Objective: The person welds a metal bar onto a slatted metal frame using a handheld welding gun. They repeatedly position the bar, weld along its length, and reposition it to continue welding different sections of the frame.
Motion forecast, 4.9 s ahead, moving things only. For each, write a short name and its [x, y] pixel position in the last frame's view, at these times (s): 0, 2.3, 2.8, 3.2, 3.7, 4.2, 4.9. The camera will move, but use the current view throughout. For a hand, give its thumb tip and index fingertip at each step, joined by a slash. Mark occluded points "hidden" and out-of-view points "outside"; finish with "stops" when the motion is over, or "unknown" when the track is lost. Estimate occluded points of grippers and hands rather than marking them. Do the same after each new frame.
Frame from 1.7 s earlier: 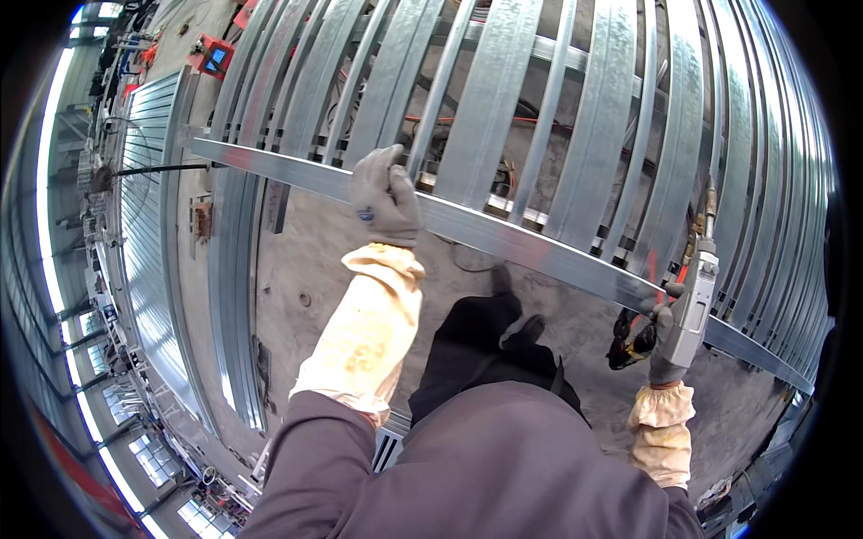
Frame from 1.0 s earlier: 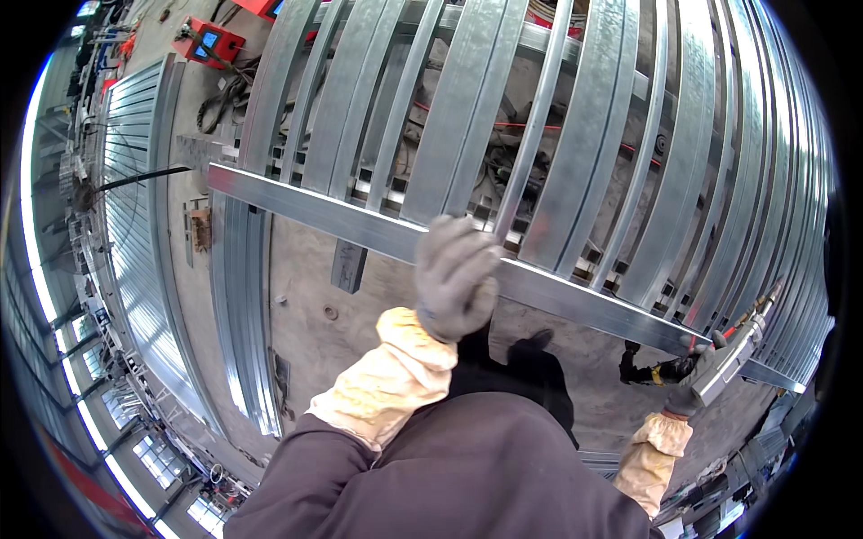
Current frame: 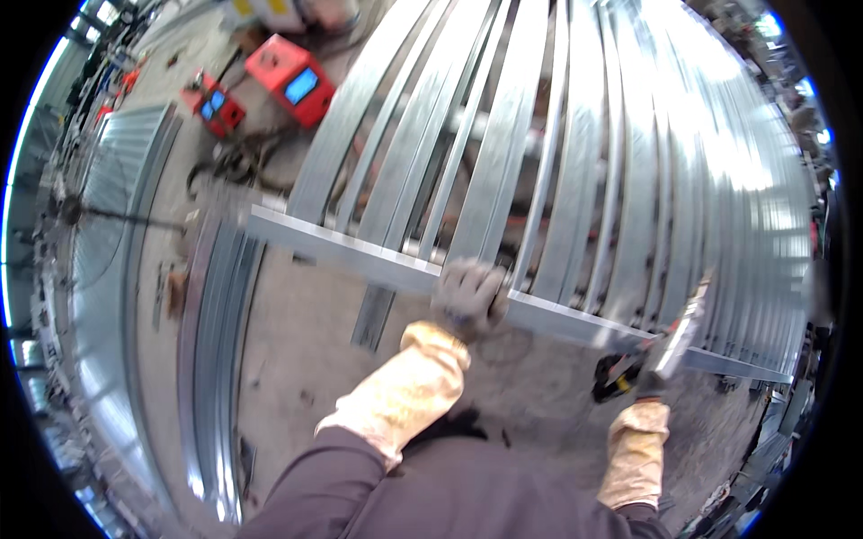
handheld welding gun: [678, 344] [608, 318] [604, 315] [615, 324] [612, 306] [610, 310] [602, 303]
long rectangular steel bar: [539, 317] [379, 257] [373, 258] [366, 254] [368, 252] [402, 275] [421, 282]
left hand: [500, 287]/[501, 277] [249, 237]/[272, 215] [250, 237]/[272, 219] [244, 240]/[267, 223] [249, 234]/[277, 212] [250, 232]/[277, 216] [259, 233]/[279, 214]
right hand: [660, 338]/[673, 328] [578, 317]/[583, 308] [577, 314]/[585, 302] [584, 321]/[594, 312] [581, 313]/[583, 302] [580, 314]/[579, 307] [568, 312]/[570, 305]

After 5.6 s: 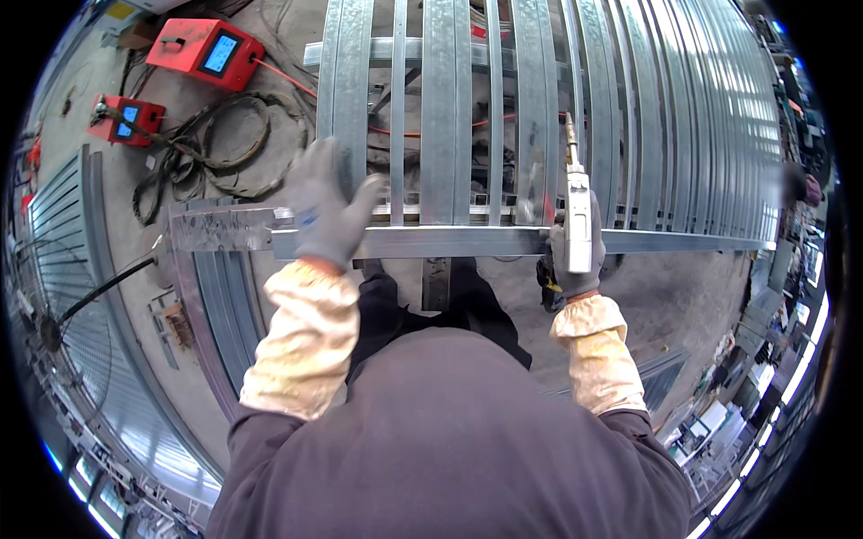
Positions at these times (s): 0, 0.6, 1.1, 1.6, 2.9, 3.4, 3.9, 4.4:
handheld welding gun: [578, 216] [550, 219] [557, 225] [566, 224] hidden [443, 106] [386, 132] [378, 140]
left hand: [376, 183]/[330, 140] [389, 175]/[347, 119] [389, 182]/[338, 120] [333, 200]/[291, 174] [367, 169]/[316, 153] [354, 170]/[335, 158] [351, 171]/[335, 154] [348, 172]/[331, 149]
right hand: [559, 232]/[589, 198] [536, 235]/[573, 192] [546, 236]/[578, 196] [547, 236]/[578, 193] unknown

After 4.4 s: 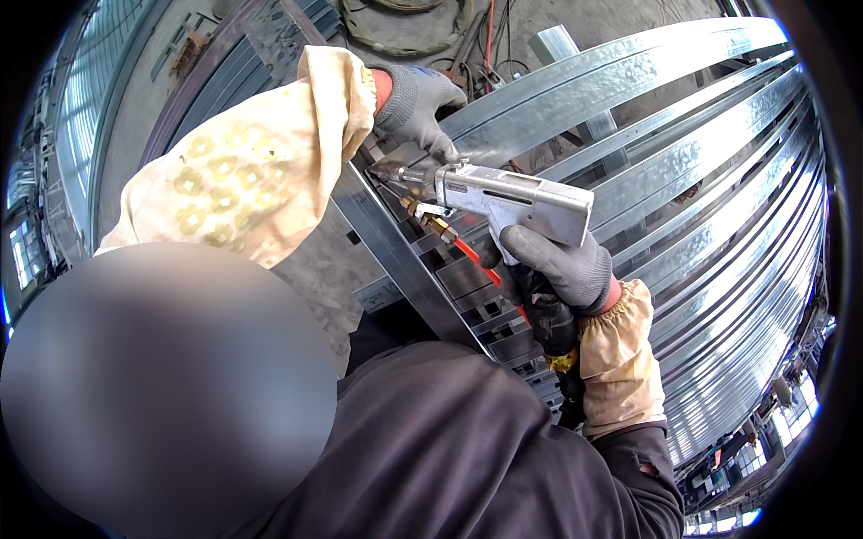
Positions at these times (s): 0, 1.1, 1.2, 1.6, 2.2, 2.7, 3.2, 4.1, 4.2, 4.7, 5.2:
handheld welding gun: [506, 199] [505, 207] [506, 208] [506, 211] [510, 217] [512, 223] [515, 232] [520, 245] [521, 245] [525, 257] [528, 267]
right hand: [508, 233]/[487, 204] [498, 246]/[485, 215] [499, 248]/[487, 209] [498, 250]/[487, 221] [501, 258]/[490, 233] [505, 264]/[491, 230] [509, 271]/[493, 249] [514, 285]/[497, 253] [515, 286]/[498, 253] [517, 298]/[502, 253] [518, 309]/[503, 270]

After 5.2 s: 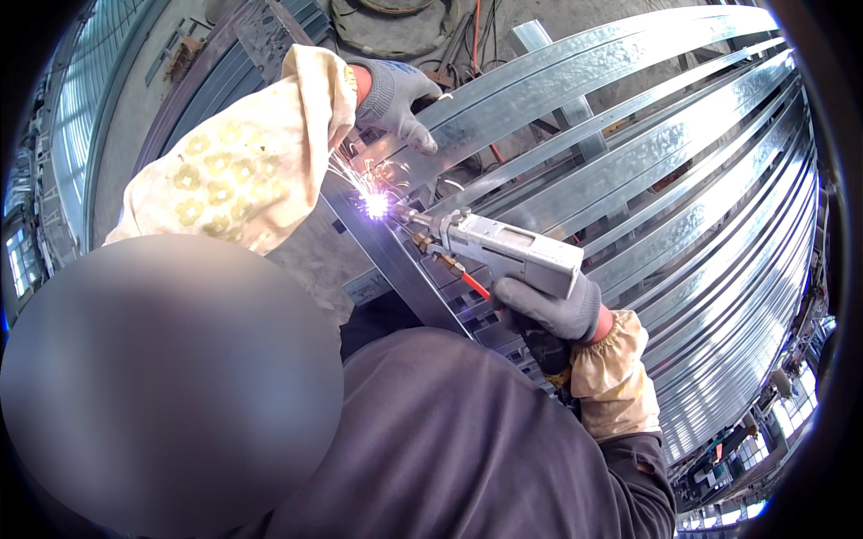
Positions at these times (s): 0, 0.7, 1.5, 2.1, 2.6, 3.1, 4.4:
handheld welding gun: [507, 248] [514, 235] [475, 201] [477, 205] [477, 207] [482, 211] [488, 223]
right hand: [498, 288]/[484, 252] [508, 279]/[497, 228] [461, 240]/[453, 220] [462, 247]/[457, 217] [466, 245]/[458, 223] [472, 254]/[463, 224] [477, 263]/[466, 233]

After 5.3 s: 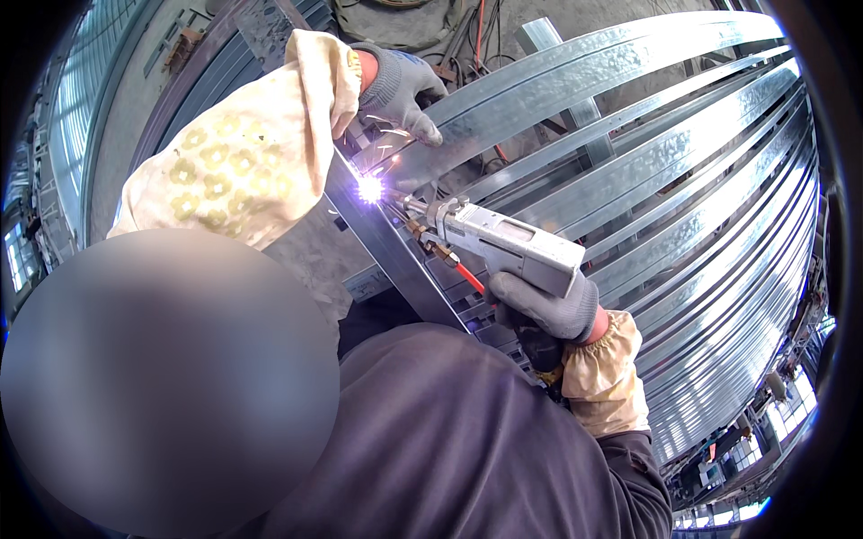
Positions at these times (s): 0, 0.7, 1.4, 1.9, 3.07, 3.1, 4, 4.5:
handheld welding gun: [504, 239] [512, 257] [516, 264] [516, 264] [527, 277] stops
left hand: [435, 146]/[439, 108] [432, 146]/[434, 107] [435, 145]/[437, 113] [434, 145]/[436, 112] [490, 177]/[535, 124] [489, 176]/[535, 124] [484, 174]/[533, 121] [483, 174]/[530, 118]
right hand: [495, 284]/[484, 238] [502, 300]/[491, 255] [508, 305]/[495, 260] [508, 305]/[495, 254] [516, 316]/[507, 268] stops

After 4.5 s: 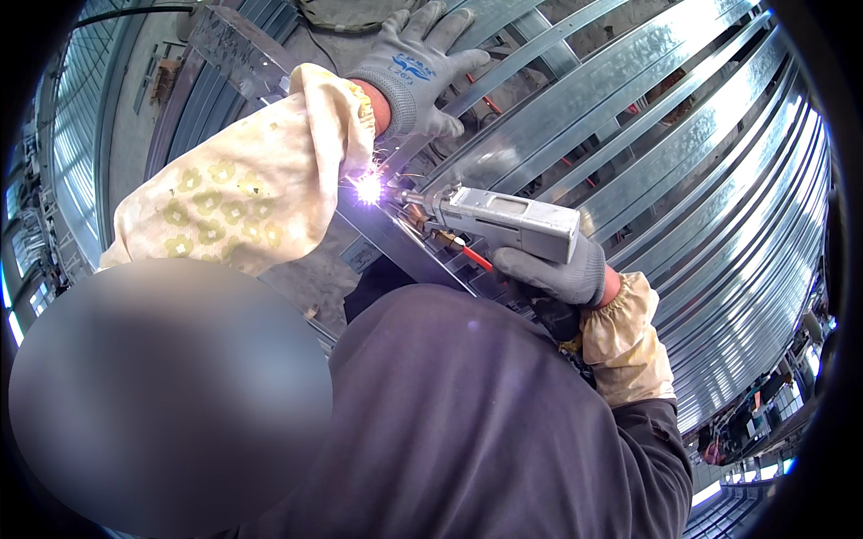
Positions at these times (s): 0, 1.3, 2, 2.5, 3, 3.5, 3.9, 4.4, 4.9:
handheld welding gun: [504, 220] [525, 248] [527, 235] [521, 242] [521, 243] [525, 246] [524, 248] stops
left hand: [448, 119]/[483, 51] [512, 170]/[551, 84] [499, 162]/[544, 69] [508, 166]/[556, 75] [513, 176]/[555, 79] [511, 166]/[552, 79] [506, 163]/[546, 76] [511, 170]/[544, 75] [515, 174]/[549, 77]
right hand: [497, 261]/[481, 209] [521, 286]/[505, 238] [521, 274]/[504, 232] [515, 282]/[499, 237] [515, 285]/[499, 243] [520, 286]/[501, 244] stops

